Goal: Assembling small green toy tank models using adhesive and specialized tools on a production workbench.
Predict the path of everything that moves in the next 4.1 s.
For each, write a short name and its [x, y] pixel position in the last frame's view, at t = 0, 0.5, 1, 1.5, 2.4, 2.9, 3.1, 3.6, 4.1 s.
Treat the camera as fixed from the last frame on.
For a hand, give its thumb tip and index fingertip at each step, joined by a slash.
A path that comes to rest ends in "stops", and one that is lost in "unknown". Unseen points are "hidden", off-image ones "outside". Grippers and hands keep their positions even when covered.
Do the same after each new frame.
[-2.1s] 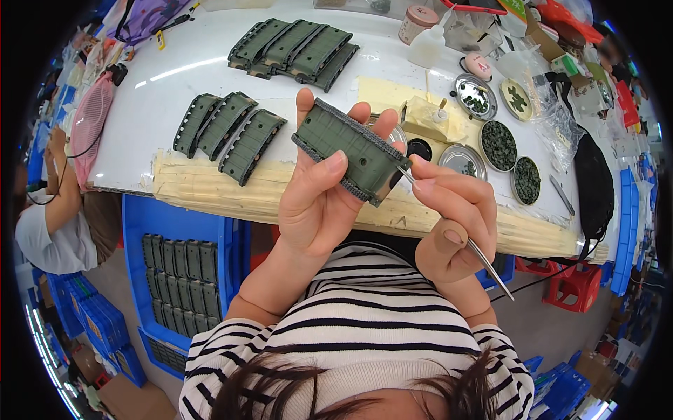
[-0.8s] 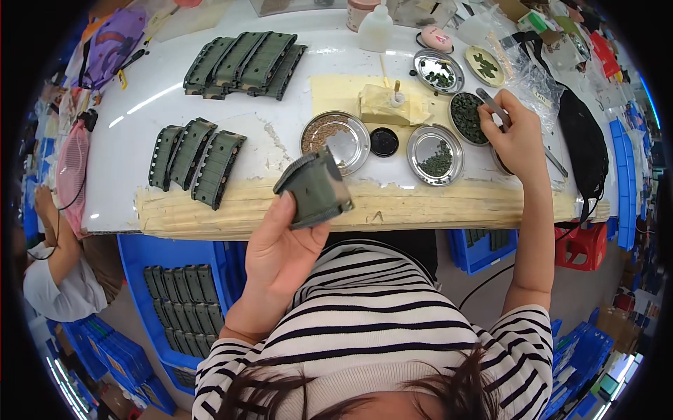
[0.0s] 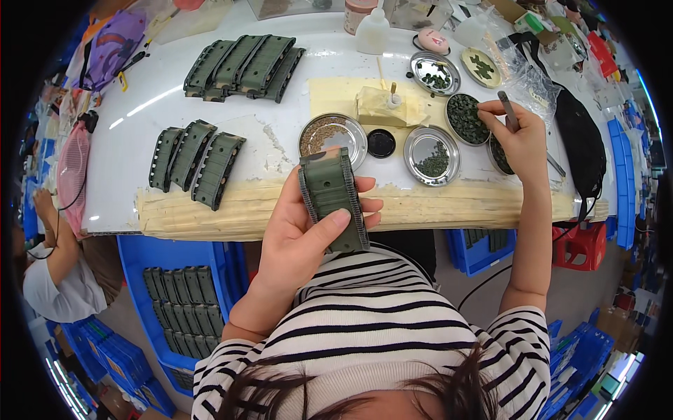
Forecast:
green toy tank hull: [333, 199] [348, 201] [354, 201] [355, 203] [313, 191] [301, 192] [301, 192] [283, 190] [290, 187]
metal tweezers: [509, 112] [446, 196] [413, 223] [421, 223] [439, 199] [379, 197] [375, 193] [378, 196] [365, 200]
tiny dark green plastic part: hidden [391, 159] [372, 169] [373, 169] [374, 169] [373, 167] [372, 167] [366, 171] hidden
left hand: [345, 213]/[338, 158] [360, 219]/[354, 160] [363, 225]/[359, 165] [366, 224]/[358, 164] [328, 199]/[309, 144] [314, 195]/[287, 141] [310, 192]/[303, 152] [295, 190]/[301, 170] [306, 186]/[312, 176]
right hand: [485, 115]/[484, 108] [403, 168]/[402, 153] [394, 185]/[384, 160] [395, 198]/[375, 165] [408, 174]/[406, 160] [392, 176]/[385, 169] [391, 176]/[383, 165] [382, 176]/[380, 169] [384, 178]/[382, 170]

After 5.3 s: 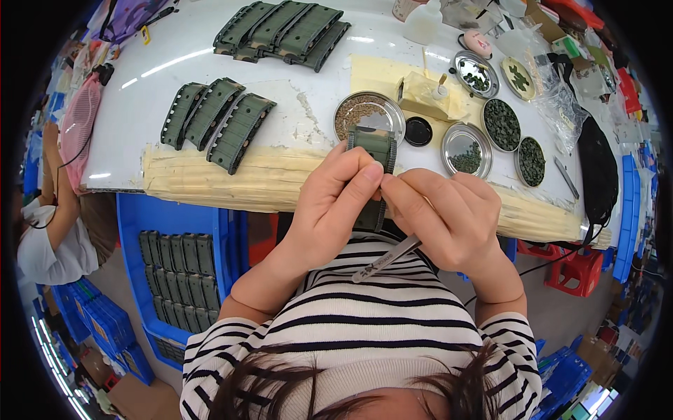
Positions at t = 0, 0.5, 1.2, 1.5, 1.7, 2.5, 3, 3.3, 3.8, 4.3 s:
green toy tank hull: [371, 168] [374, 180] [375, 181] [378, 184] [379, 186] [362, 175] [358, 176] [356, 176] [357, 181] [374, 188]
metal tweezers: [394, 254] [424, 221] [411, 233] [452, 226] [446, 230] [540, 158] [533, 160] [564, 157] [558, 131] [514, 205]
left hand: [371, 168]/[374, 190] [377, 190]/[321, 106] [374, 192]/[333, 109] [387, 194]/[328, 101] [387, 197]/[327, 106] [374, 177]/[364, 125] [368, 177]/[361, 127] [367, 177]/[359, 127] [368, 180]/[360, 131] [381, 196]/[373, 136]
right hand: [409, 201]/[400, 179] [420, 173]/[423, 150] [429, 186]/[418, 154] [426, 172]/[426, 149] [427, 179]/[421, 156] [533, 155]/[535, 151] [532, 161]/[534, 151] [554, 153]/[558, 147] [552, 130]/[555, 131] [444, 175]/[449, 162]

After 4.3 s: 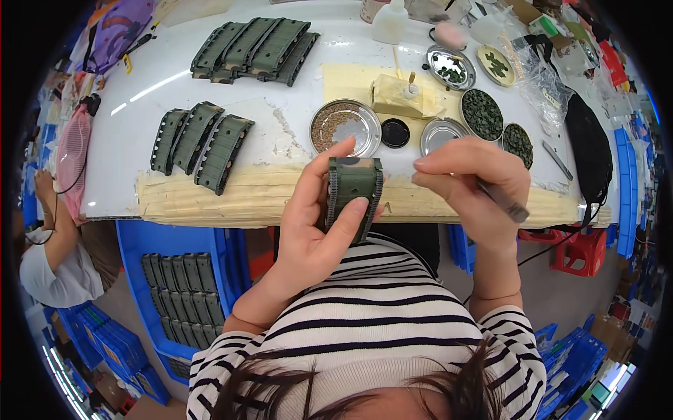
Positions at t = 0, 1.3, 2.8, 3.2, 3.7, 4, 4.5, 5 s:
green toy tank hull: [353, 195] [362, 200] [356, 191] [355, 192] [352, 190] [343, 186] [348, 199] [348, 202]
metal tweezers: [496, 196] [389, 249] [504, 152] [493, 149] [493, 125] [440, 106] [472, 184] [465, 188]
wood-handled glue needle: [411, 79] [411, 79] [423, 122] [415, 122] [436, 88] [423, 84] stops
left hand: [361, 202]/[348, 144] [366, 210]/[364, 142] [334, 152]/[380, 139] [336, 154]/[379, 142] [331, 155]/[374, 142] [321, 150]/[363, 139] [331, 159]/[376, 156] [337, 163]/[376, 162]
right hand: [421, 175]/[423, 161] [394, 200]/[378, 171] [439, 122]/[424, 113] [432, 115]/[414, 114] [448, 94]/[445, 82] [431, 104]/[424, 81] [412, 201]/[423, 162] [405, 204]/[409, 166]

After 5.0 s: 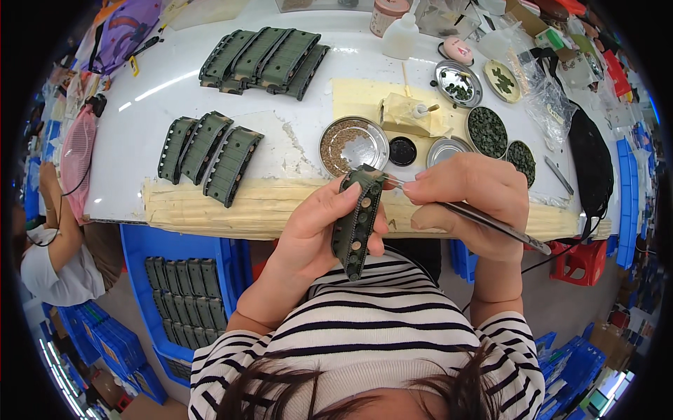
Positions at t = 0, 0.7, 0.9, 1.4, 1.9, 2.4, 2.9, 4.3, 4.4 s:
green toy tank hull: [356, 219] [355, 219] [349, 205] [353, 189] [365, 191] [381, 203] [378, 204] [275, 179] [277, 178]
metal tweezers: [469, 212] [466, 213] [517, 192] [464, 135] [467, 139] [472, 172] [465, 170] [481, 157] [484, 157]
wood-handled glue needle: [432, 108] [432, 108] [432, 108] [430, 103] [431, 103] [418, 177] [413, 177] [423, 99] [423, 99]
left hand: [347, 181]/[384, 180] [352, 184]/[384, 175] [342, 180]/[365, 166] [364, 189]/[366, 157] [372, 199]/[382, 152] [370, 210]/[389, 171] [368, 208]/[387, 173] [292, 190]/[263, 153] [292, 197]/[266, 156]
right hand: [412, 226]/[417, 190] [411, 224]/[417, 190] [458, 188]/[458, 171] [438, 112]/[440, 102] [440, 108]/[448, 102] [428, 155]/[430, 160] [421, 157]/[426, 160] [432, 148]/[436, 117] [436, 149]/[439, 117]

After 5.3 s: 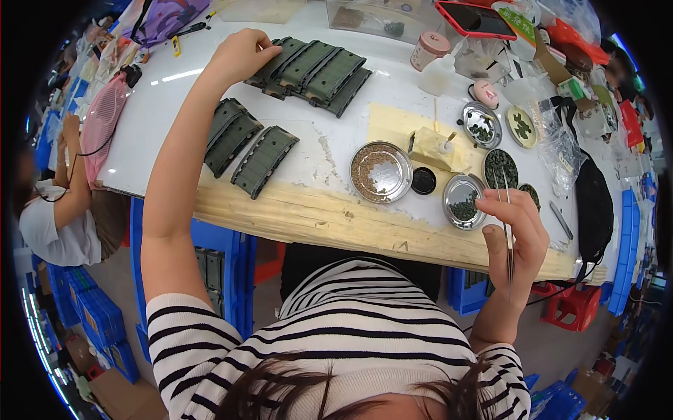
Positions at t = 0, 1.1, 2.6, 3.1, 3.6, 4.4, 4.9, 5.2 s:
green toy tank hull: [273, 61] [405, 243] [373, 213] [383, 214] [398, 218] [401, 216] [399, 213] [398, 211]
metal tweezers: [508, 220] [484, 249] [498, 212] [508, 217] [491, 236] [481, 233] stops
left hand: [276, 50]/[265, 51] [356, 256]/[389, 214] [374, 206]/[379, 177] [395, 216]/[400, 221] [397, 204]/[408, 226] [392, 199]/[415, 211] stops
right hand: [474, 227]/[486, 204] [443, 256]/[470, 248] [467, 204]/[468, 202] [476, 206]/[467, 206] [439, 233]/[436, 221] [441, 224]/[431, 212] [436, 225]/[429, 209] [433, 224]/[427, 210]

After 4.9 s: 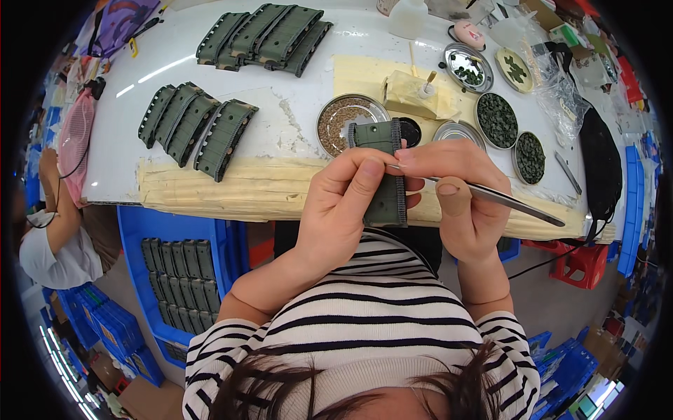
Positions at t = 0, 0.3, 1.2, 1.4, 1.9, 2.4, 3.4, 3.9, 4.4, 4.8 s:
green toy tank hull: [380, 173] [378, 171] [319, 158] [313, 156] [324, 162] [328, 162] [330, 161] [330, 161] [329, 164] [331, 167]
metal tweezers: [478, 190] [477, 192] [469, 150] [468, 150] [481, 205] [470, 195] [464, 199] [459, 204] [451, 216] [450, 225]
left hand: [368, 159]/[399, 164] [369, 161]/[397, 163] [313, 158]/[313, 109] [307, 156]/[310, 109] [309, 146]/[317, 124] [318, 145]/[326, 125] [318, 144]/[333, 126] [318, 144]/[334, 127] [315, 147]/[329, 129] [314, 152]/[328, 130]
right hand: [421, 183]/[411, 165] [417, 183]/[409, 166] [425, 140]/[421, 135] [424, 138]/[421, 135] [433, 194]/[414, 180] [411, 186]/[401, 172] [433, 194]/[402, 171] [410, 190]/[397, 172] [396, 195]/[390, 182] [398, 199]/[392, 188]

